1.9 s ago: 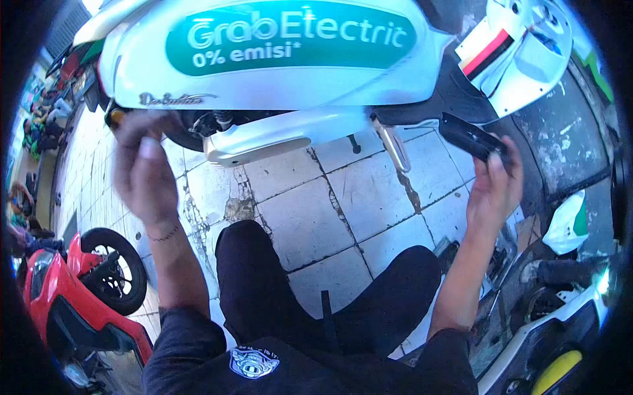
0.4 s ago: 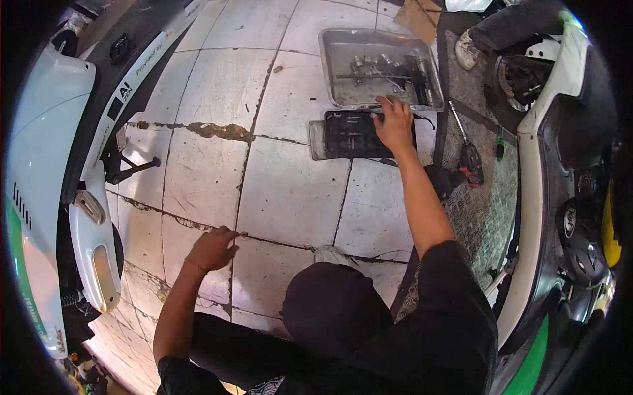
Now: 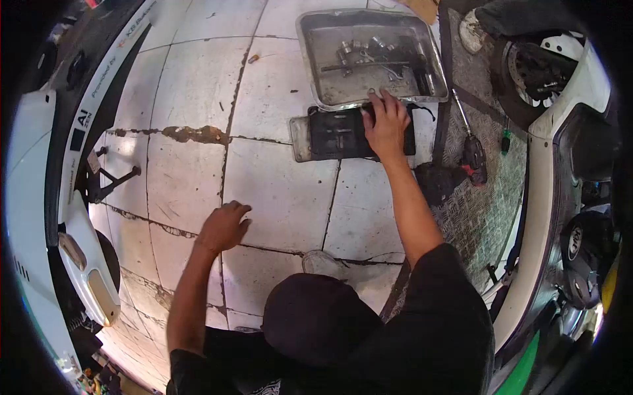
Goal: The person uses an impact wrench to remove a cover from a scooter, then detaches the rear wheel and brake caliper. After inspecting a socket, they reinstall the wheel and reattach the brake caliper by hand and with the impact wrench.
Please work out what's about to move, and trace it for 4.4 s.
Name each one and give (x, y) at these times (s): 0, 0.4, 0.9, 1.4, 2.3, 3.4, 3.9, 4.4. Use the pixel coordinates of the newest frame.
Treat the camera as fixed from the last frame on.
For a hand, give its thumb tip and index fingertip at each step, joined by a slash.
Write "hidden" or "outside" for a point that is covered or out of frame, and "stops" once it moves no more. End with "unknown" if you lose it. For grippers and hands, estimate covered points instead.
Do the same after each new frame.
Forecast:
black cordless impact wrench: (469, 162) (469, 162) (469, 162) (474, 159) (451, 225) (410, 202) (411, 202) (414, 196)
chrome extension bar with socket: (461, 111) (461, 111) (461, 111) (461, 113) (425, 168) hidden (339, 46) (203, 167)
left hand: (247, 220)/(246, 207) (306, 195)/(304, 186) (266, 205)/(264, 199) (258, 196)/(257, 189) (349, 211)/(349, 197) (370, 57)/(332, 56) (348, 59)/(333, 55) (201, 167)/(216, 163)
right hand: (367, 111)/(368, 98) (375, 91)/(380, 85) (413, 114)/(420, 108) (467, 159)/(477, 173) (439, 230)/(440, 226) (399, 208)/(408, 213) (403, 206)/(410, 208) (400, 204)/(409, 207)

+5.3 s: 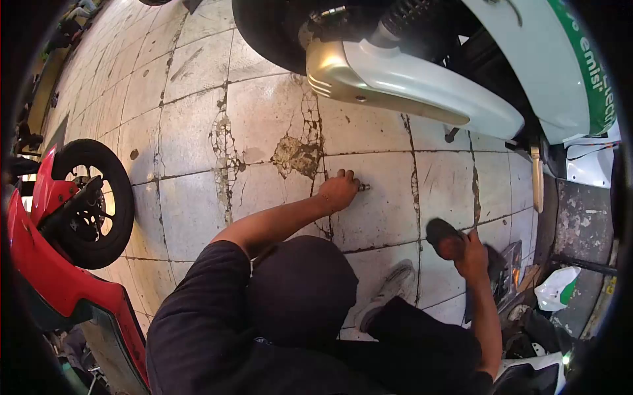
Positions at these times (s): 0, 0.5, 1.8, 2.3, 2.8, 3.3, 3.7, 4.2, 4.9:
black cordless impact wrench: (447, 240) (402, 217) (401, 233) (401, 233) (397, 222) (401, 216) (402, 223) (405, 225) (362, 210)
chrome extension bar with socket: (360, 187) (340, 179) (409, 209) (360, 218) (341, 193) (332, 187) (335, 195) (337, 196) (311, 158)
dark hex bit socket: (413, 217) (334, 181) (430, 210) (389, 204) (363, 185) (349, 175) (350, 175) (348, 173) (326, 139)
left hand: (349, 190)/(352, 181) (342, 186)/(336, 179) (414, 205)/(419, 202) (381, 204)/(384, 208) (359, 181)/(365, 180) (340, 162)/(345, 158) (338, 166)/(346, 159) (354, 168)/(354, 168) (327, 130)/(326, 137)
right hand: (455, 248)/(460, 231) (410, 230)/(414, 206) (440, 208)/(427, 197) (394, 219)/(405, 194) (403, 237)/(416, 212) (381, 234)/(383, 218) (381, 235)/(380, 224) (390, 238)/(386, 222) (334, 212)/(334, 201)

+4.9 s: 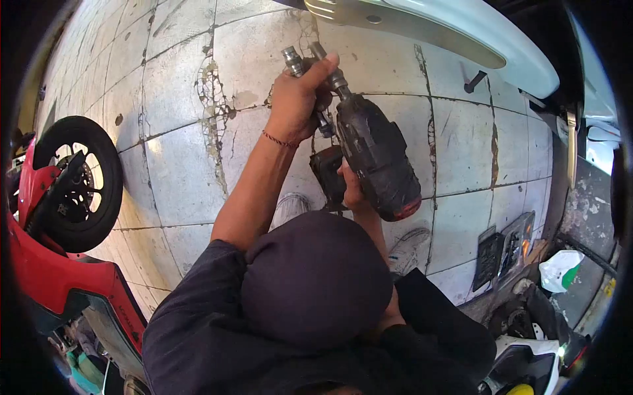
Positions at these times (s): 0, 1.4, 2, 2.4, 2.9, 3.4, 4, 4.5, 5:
black cordless impact wrench: (376, 158) (352, 162) (373, 126) (379, 129) (368, 130) (363, 129) (371, 128) (393, 168) (465, 187)
chrome extension bar with socket: (310, 92) (318, 102) (342, 67) (346, 56) (306, 114) (304, 117) (303, 112) (328, 65) (353, 58)
dark hex bit socket: (329, 69) (347, 70) (375, 33) (376, 31) (373, 33) (371, 33) (374, 32) (404, 79) (501, 148)
left hand: (331, 56)/(329, 65) (348, 65)/(357, 78) (381, 36)/(378, 46) (376, 22)/(384, 38) (321, 105)/(320, 112) (321, 108)/(317, 119) (325, 106)/(316, 117) (329, 14)/(336, 31) (373, 16)/(364, 20)
right hand: (341, 161)/(341, 147) (325, 168)/(338, 144) (335, 123)/(360, 100) (337, 130)/(351, 109) (334, 133)/(335, 115) (334, 131)/(336, 114) (338, 119)/(347, 108) (363, 154)/(381, 139) (444, 163)/(447, 167)

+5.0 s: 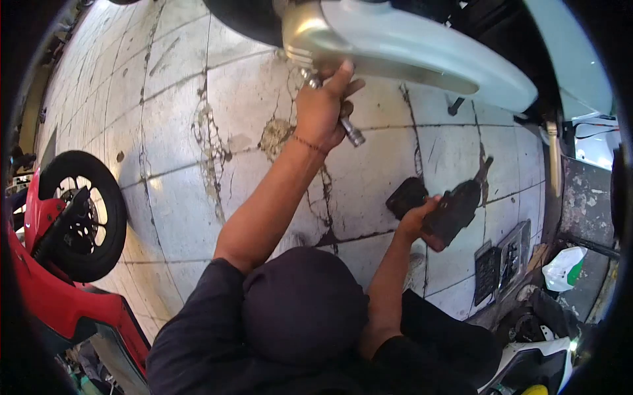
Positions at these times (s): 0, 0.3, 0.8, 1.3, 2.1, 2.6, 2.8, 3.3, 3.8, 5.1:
chrome extension bar with socket: (333, 107) (339, 105) (304, 106) (266, 58) (269, 61) (269, 61) (270, 63) (276, 82) (276, 70) (243, 135)
dark hex bit socket: (484, 170) (490, 182) stops
white and silver swingarm cover: (405, 51) (405, 51) (405, 51) (405, 51) (405, 51) (405, 51) (405, 51) (407, 69) (407, 67) (367, 116)
small cover bolt: (349, 67) (349, 67) (349, 67) (338, 66) (341, 66) (349, 67) (343, 67) (371, 118) hidden hidden
left hand: (349, 64)/(343, 67) (344, 65)/(345, 65) (316, 60)/(311, 71) (310, 54)/(284, 7) (313, 56)/(288, 10) (311, 53)/(285, 12) (312, 54)/(288, 15) (316, 75)/(291, 37) (306, 66)/(289, 30) (277, 149)/(271, 113)
right hand: (430, 191)/(434, 193) (428, 192)/(436, 194) (366, 120)/(360, 121) (348, 62)/(346, 58) (355, 65)/(349, 62) (357, 63)/(350, 59) (354, 65)/(348, 60) (378, 117)/(372, 121) (487, 111)/(458, 104) (478, 122)/(484, 116)

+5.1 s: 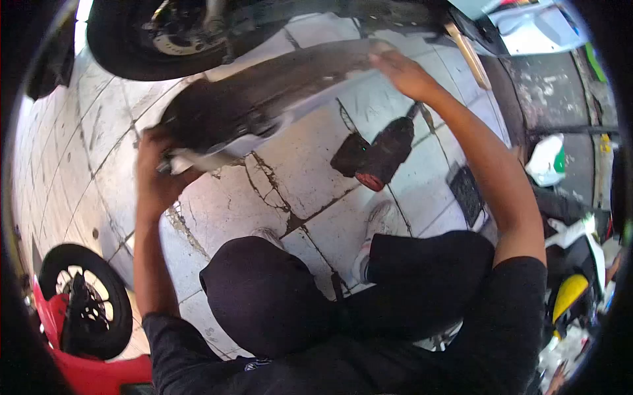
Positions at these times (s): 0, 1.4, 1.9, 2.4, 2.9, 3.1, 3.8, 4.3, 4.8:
chrome extension bar with socket: (166, 165) (385, 89) (358, 85) (333, 82) (319, 105) (319, 113) (361, 89) (367, 101) (378, 111)
white and silver swingarm cover: (272, 101) (419, 87) (408, 73) (422, 76) (407, 70) stops
left hand: (199, 163)/(178, 138) (405, 59)/(403, 70) (396, 64)/(388, 71) (356, 66)/(348, 74) (345, 89)/(336, 96) (341, 95)/(331, 101) (363, 77)/(350, 87) (308, 121)/(298, 111) (271, 125)/(268, 121)
right hand: (371, 58)/(383, 50) (447, 97)/(432, 97) (427, 82)/(429, 94) (378, 84)/(379, 80) (370, 86)/(368, 79) (374, 89)/(370, 80) (359, 98)/(356, 100) (370, 107)/(372, 101) (378, 118)/(386, 106)

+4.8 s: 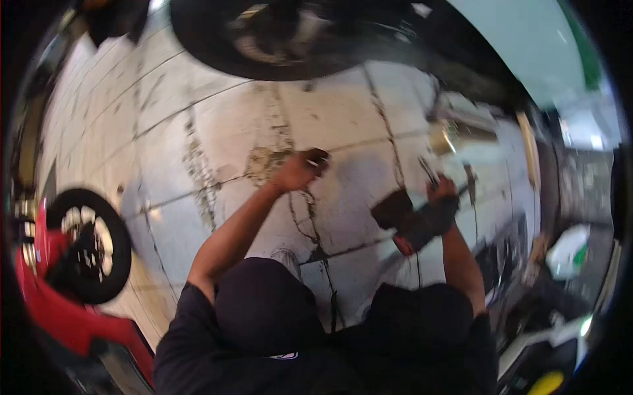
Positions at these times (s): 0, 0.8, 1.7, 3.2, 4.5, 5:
short chrome socket: hidden hidden hidden (517, 261) (536, 273) (532, 274)
left hand: (329, 161)/(326, 155) (422, 172)/(411, 161) (495, 245)/(496, 233) (492, 270)/(497, 256) (478, 262)/(482, 248) (477, 265)/(482, 250)
right hand: (428, 180)/(438, 170) (463, 266)/(467, 263) (511, 241)/(514, 238) (518, 258)/(522, 252) (539, 275)/(541, 261) (535, 276)/(539, 266)

